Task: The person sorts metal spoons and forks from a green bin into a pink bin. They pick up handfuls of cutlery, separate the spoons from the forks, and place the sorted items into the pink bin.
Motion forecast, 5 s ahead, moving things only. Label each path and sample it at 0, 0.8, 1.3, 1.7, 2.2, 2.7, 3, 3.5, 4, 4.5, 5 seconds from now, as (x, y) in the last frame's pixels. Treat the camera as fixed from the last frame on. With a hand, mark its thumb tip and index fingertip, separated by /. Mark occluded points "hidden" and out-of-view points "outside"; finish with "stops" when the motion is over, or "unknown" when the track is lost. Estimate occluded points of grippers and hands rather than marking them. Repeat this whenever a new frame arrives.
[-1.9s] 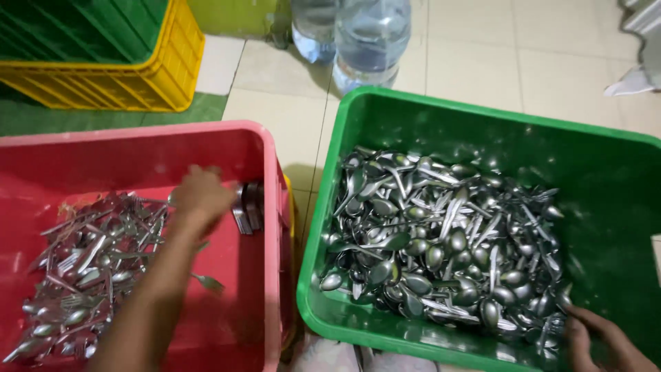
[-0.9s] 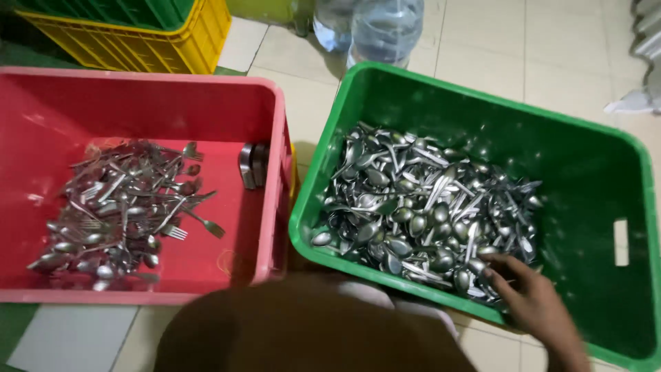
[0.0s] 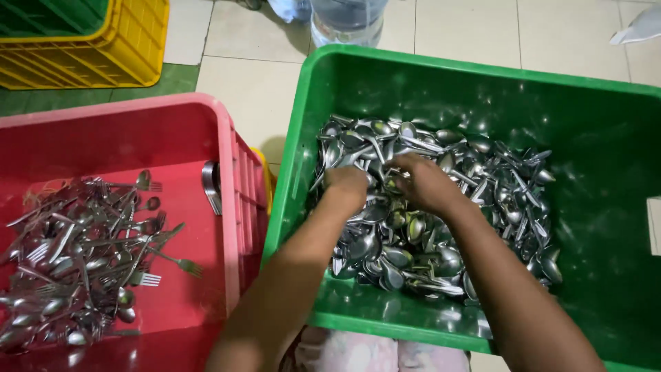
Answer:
bunch of metal spoons: hidden hidden (432, 189) (432, 184) (441, 184) (462, 168) (460, 163) (457, 180) (463, 175) (501, 167) (477, 166)
left hand: (356, 196)/(353, 189) (372, 226)/(384, 208) (365, 216)/(371, 201) (354, 210)/(361, 193) (373, 209)/(368, 203) (410, 168)/(400, 171) (441, 154)/(442, 162) (365, 255)/(372, 252) (435, 185)/(436, 182) (388, 262)/(392, 255) (427, 201)/(414, 206)
right hand: (396, 184)/(389, 168) (448, 199)/(443, 194) (440, 201)/(425, 189) (439, 201)/(432, 193) (447, 199)/(431, 183) (453, 176)/(449, 160) (456, 170)/(444, 166) (449, 190)/(442, 171) (440, 188)/(441, 167) (490, 148)/(487, 143) (449, 175)/(455, 153)

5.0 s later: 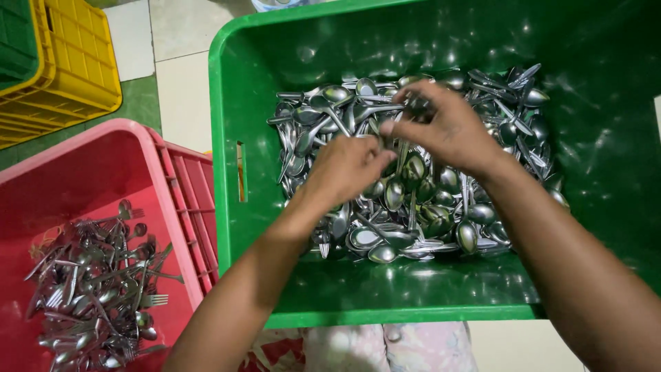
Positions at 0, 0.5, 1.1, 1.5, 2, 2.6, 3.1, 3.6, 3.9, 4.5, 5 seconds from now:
bunch of metal spoons: (417, 109) (407, 128) (420, 117) (404, 121) (436, 121) (417, 121) (392, 157) (402, 139) (416, 127) (403, 136) (417, 130)
metal spoon: hidden hidden hidden hidden hidden hidden (380, 171) (393, 156) (386, 156) hidden hidden
left hand: (382, 160)/(373, 168) (379, 131)/(393, 126) (364, 226)/(359, 224) (380, 164)/(373, 162) (373, 229)/(349, 229) (351, 220)/(349, 222) (368, 177)/(353, 182) (372, 157)/(360, 161) (359, 154)/(345, 159) (377, 136)/(384, 145) (366, 191)/(354, 164)
right hand: (387, 129)/(391, 100) (397, 130)/(369, 99) (404, 128)/(396, 123) (375, 132)/(387, 111) (437, 94)/(425, 78) (398, 134)/(388, 115) (384, 182)/(375, 159) (388, 168)/(385, 144) (413, 129)/(391, 115) (393, 153)/(392, 144) (394, 153)/(389, 134)

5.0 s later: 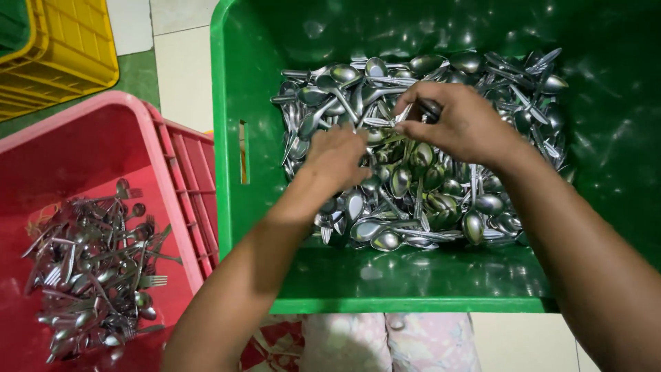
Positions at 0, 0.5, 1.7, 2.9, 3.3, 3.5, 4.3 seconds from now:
bunch of metal spoons: (429, 109) (414, 124) (420, 122) (414, 112) (413, 116) (413, 116) (465, 76)
left hand: (371, 173)/(359, 146) (362, 204)/(362, 213) (327, 173)/(324, 170) (359, 126)/(352, 132) (341, 150)/(349, 130) (344, 149)/(350, 130) (393, 118)/(394, 96)
right hand: (403, 134)/(399, 113) (402, 142)/(393, 123) (416, 135)/(404, 126) (411, 113)/(387, 103) (407, 129)/(393, 110) (408, 133)/(393, 117) (472, 59)/(481, 11)

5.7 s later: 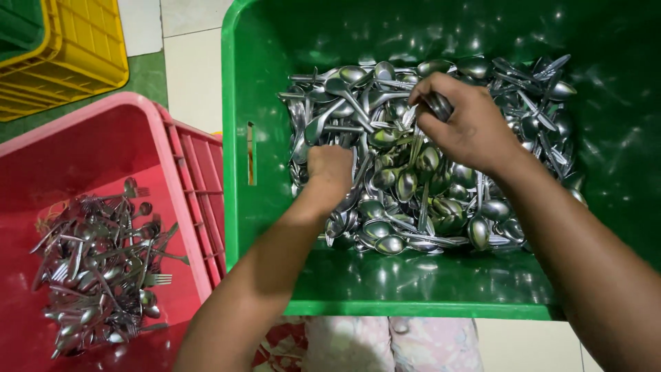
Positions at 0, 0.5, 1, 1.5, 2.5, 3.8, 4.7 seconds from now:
bunch of metal spoons: (436, 106) (407, 136) (415, 125) (418, 130) (469, 109) (437, 104) (444, 102)
metal spoon: hidden (369, 164) (377, 145) (381, 146) hidden hidden hidden
metal spoon: hidden hidden hidden hidden hidden (356, 87) (379, 109)
left hand: (338, 174)/(336, 170) (375, 133)/(365, 145) (400, 140)/(398, 136) (383, 122)/(399, 133) (355, 162)/(360, 160) (361, 97)/(358, 95) (403, 140)/(395, 126)
right hand: (418, 119)/(412, 99) (394, 164)/(391, 130) (384, 113)/(391, 104) (392, 167)/(406, 118) (476, 88)/(466, 58) (410, 119)/(413, 109) (427, 107)/(409, 71)

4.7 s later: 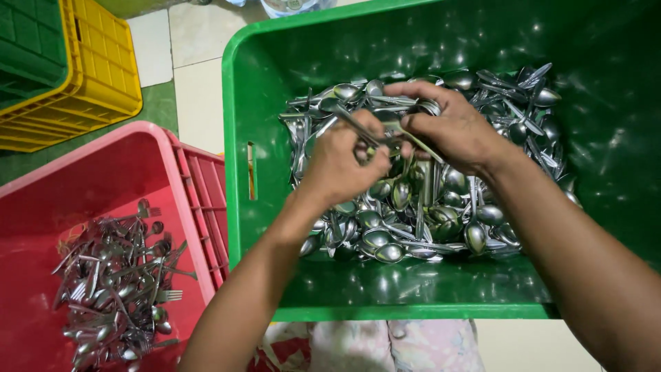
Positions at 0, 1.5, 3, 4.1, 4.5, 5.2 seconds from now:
bunch of metal spoons: (421, 119) (436, 117) (414, 128) (453, 104) (451, 113) (410, 141)
left hand: (385, 155)/(377, 142) (353, 131)/(365, 122) (413, 151)/(406, 148) (351, 159)/(334, 159) (350, 162)/(337, 151) (396, 143)/(372, 142)
right hand: (406, 124)/(388, 92) (434, 105)/(431, 76) (417, 97)/(409, 86) (455, 70)/(459, 54) (434, 84)/(438, 73) (386, 164)/(386, 146)

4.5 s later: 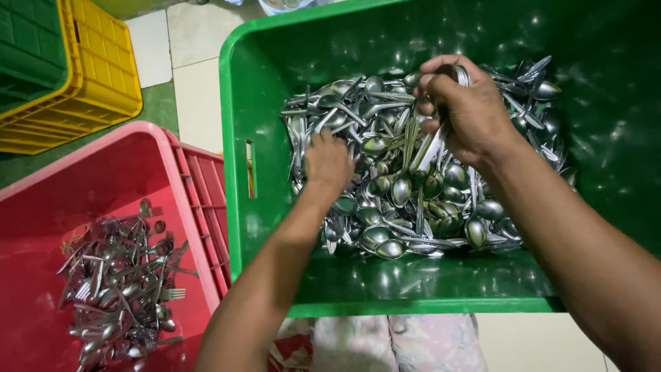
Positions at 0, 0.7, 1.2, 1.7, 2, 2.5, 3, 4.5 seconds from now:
bunch of metal spoons: (441, 109) (401, 137) (399, 131) (414, 119) (405, 139) (404, 128) (408, 121) (417, 115)
left hand: (345, 159)/(331, 148) (386, 139)/(363, 139) (350, 122)/(360, 110) (332, 151)/(338, 129) (337, 146)/(343, 140) (373, 107)/(362, 99) (310, 144)/(301, 132) (338, 117)/(337, 107)
right hand: (423, 80)/(428, 69) (377, 161)/(377, 143) (374, 165)/(376, 127) (407, 134)/(389, 101) (393, 153)/(385, 140) (394, 152)/(383, 125) (394, 144)/(381, 125) (385, 137)/(390, 113)

